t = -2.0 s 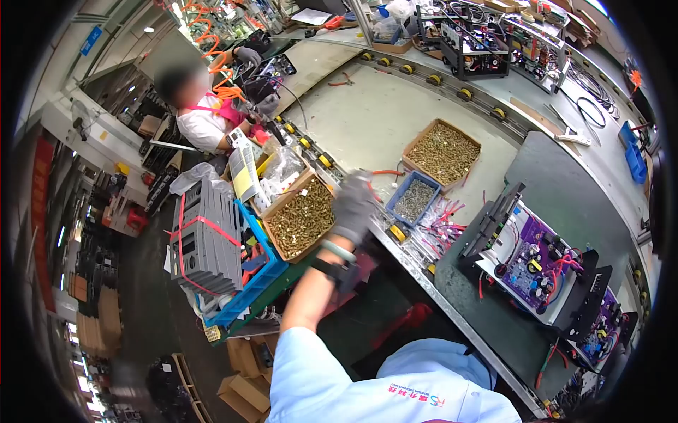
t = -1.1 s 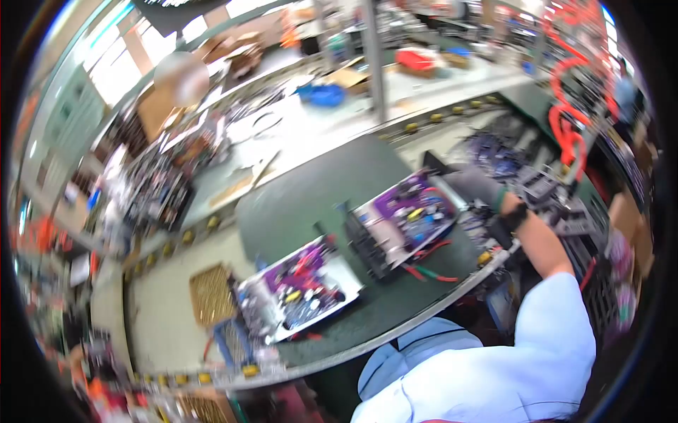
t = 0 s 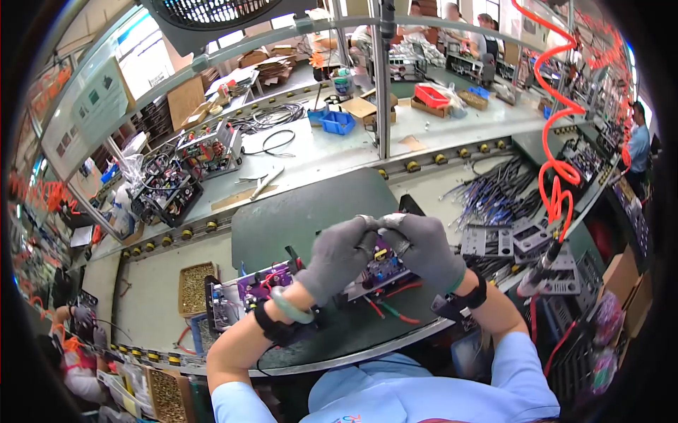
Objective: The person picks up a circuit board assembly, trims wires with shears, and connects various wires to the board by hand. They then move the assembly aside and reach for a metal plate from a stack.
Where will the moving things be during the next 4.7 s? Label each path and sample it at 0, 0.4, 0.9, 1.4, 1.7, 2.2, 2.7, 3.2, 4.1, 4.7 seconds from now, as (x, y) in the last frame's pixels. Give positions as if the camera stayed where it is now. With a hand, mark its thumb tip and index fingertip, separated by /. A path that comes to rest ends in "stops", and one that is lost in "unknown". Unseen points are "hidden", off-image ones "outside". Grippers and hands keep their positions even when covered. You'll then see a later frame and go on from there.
purple circuit board assembly in metal chassis: (376, 270) (376, 270) (378, 257) (378, 254) (375, 254) (379, 256) (397, 248) (378, 255) (375, 252) (370, 259)
left hand: (371, 233)/(374, 228) (389, 220)/(391, 211) (364, 242)/(363, 244) (367, 243)/(363, 246) (370, 245)/(362, 245) (364, 234)/(347, 241) (350, 243)/(347, 241) (325, 259)/(311, 256) (330, 260)/(322, 252) (211, 280)/(203, 267)
right hand: (383, 234)/(382, 220) (401, 222)/(405, 201) (402, 233)/(403, 222) (402, 232)/(403, 222) (404, 232)/(404, 222) (403, 234)/(404, 228) (347, 255)/(347, 241) (342, 241)/(341, 238) (344, 244)/(342, 241) (340, 240)/(338, 239)

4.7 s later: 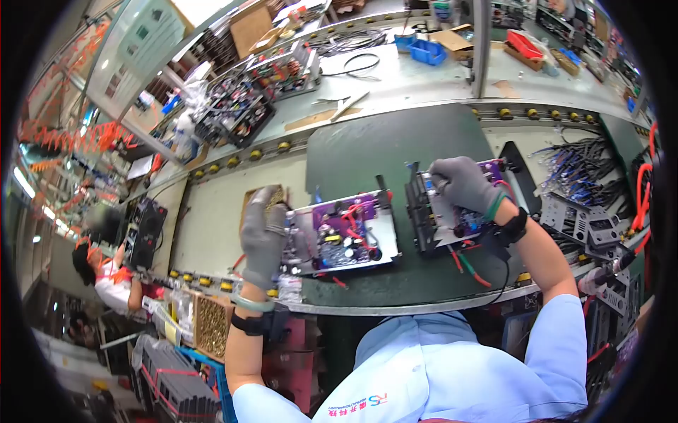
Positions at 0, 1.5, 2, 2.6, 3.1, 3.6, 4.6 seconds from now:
purple circuit board assembly in metal chassis: (466, 206) (538, 201) (452, 211) stops
short red wire with pink terminals: hidden hidden (409, 137) (513, 144) (488, 153) (464, 170) (463, 183)
short red wire with pink terminals: hidden hidden hidden (514, 155) (502, 166) (484, 191) (490, 202)
left hand: (284, 208)/(276, 193) (271, 230)/(267, 231) (398, 156)/(406, 151) (499, 167)/(502, 179) (471, 163)/(472, 164) (465, 190)/(465, 187) (463, 192)/(461, 189)
right hand: (436, 177)/(433, 176) (507, 180)/(505, 171) (420, 199)/(415, 166) (515, 157)/(503, 163) (492, 174)/(496, 169) (481, 197)/(484, 193) (483, 198)/(483, 192)

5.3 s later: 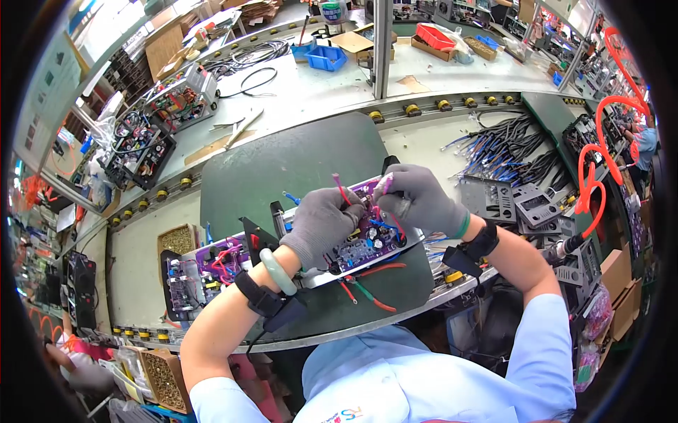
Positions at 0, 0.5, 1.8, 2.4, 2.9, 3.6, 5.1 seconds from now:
purple circuit board assembly in metal chassis: (350, 235) (350, 235) (350, 235) (350, 235) (350, 234) (351, 231) (351, 219)
short red wire with pink terminals: (343, 194) (353, 198) (384, 181) (391, 185) (382, 210) stops
left hand: (358, 207)/(358, 209) (364, 213)/(362, 211) (378, 191)/(374, 188) (381, 194)/(378, 190) (382, 198)/(382, 196) (378, 191)/(370, 197) (355, 341)/(361, 308)
right hand: (380, 205)/(380, 200) (380, 201)/(386, 193) (403, 184)/(400, 172) (403, 182)/(399, 176) (403, 181)/(399, 171) (405, 184)/(403, 175) (407, 176)/(405, 165)

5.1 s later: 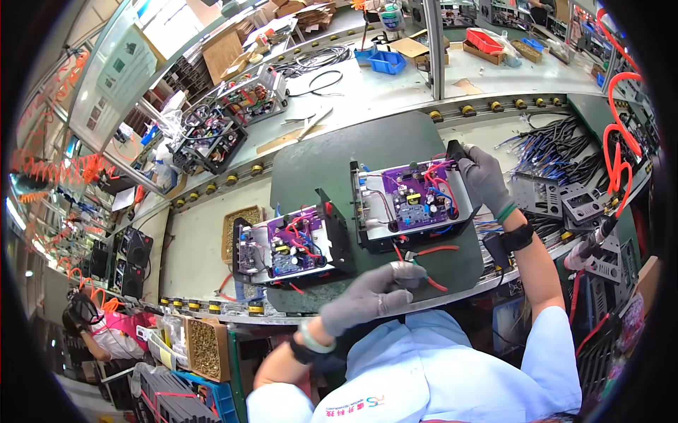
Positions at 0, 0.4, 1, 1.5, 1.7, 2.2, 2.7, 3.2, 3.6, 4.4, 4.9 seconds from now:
gray metal panel with cutouts: (581, 203) (581, 203) (581, 203) (581, 203) (581, 203) (581, 203) (581, 203) (578, 197) (566, 163) (478, 142) (478, 142)
gray metal panel with cutouts: (601, 259) (601, 259) (601, 259) (601, 259) (601, 259) (601, 259) (601, 259) (601, 259) (601, 259) (577, 206) (581, 188)
black power cable with colored leads: hidden hidden hidden (514, 236) (513, 233) (519, 222) (499, 245) stops
left hand: (412, 293)/(420, 268) (334, 306)/(406, 265) (374, 292)/(413, 268) (406, 289)/(408, 293) (405, 290)/(407, 293) (394, 295)/(399, 296) (410, 297)/(413, 296) (411, 301)/(415, 295) (408, 301)/(411, 295) (404, 300)/(405, 297) (409, 302)/(411, 294)
right hand: (462, 159)/(460, 151) (406, 291)/(393, 272) (401, 285)/(396, 284) (511, 243)/(516, 236) (511, 252)/(513, 245) (516, 224)/(515, 223) (563, 197)/(567, 189) (571, 206)/(573, 206) (563, 174)/(564, 171) (552, 181)/(554, 178) (574, 180)/(574, 181)

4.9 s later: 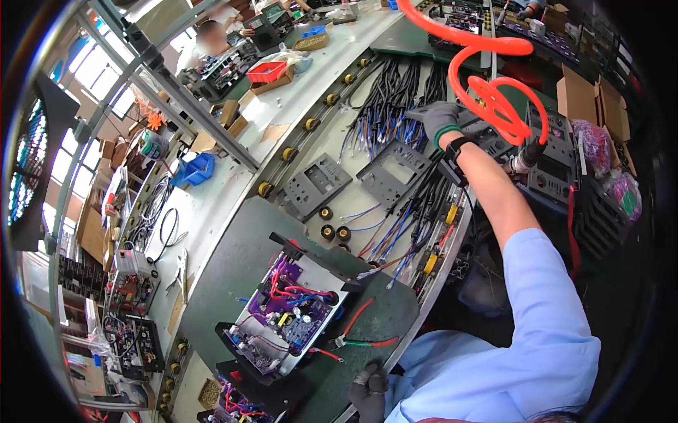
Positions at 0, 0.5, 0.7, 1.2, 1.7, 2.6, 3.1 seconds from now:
gray metal panel with cutouts: (443, 116) (325, 179) (351, 174) (337, 222) stops
gray metal panel with cutouts: (496, 143) (496, 143) (496, 143) (496, 143) (463, 129) (379, 120) (350, 149)
right hand: (430, 117)/(432, 118) (340, 189)/(334, 186) (364, 193)/(356, 187) (355, 244)/(354, 242) (411, 141)/(410, 139) (377, 141)/(376, 130) (343, 171)/(342, 169)

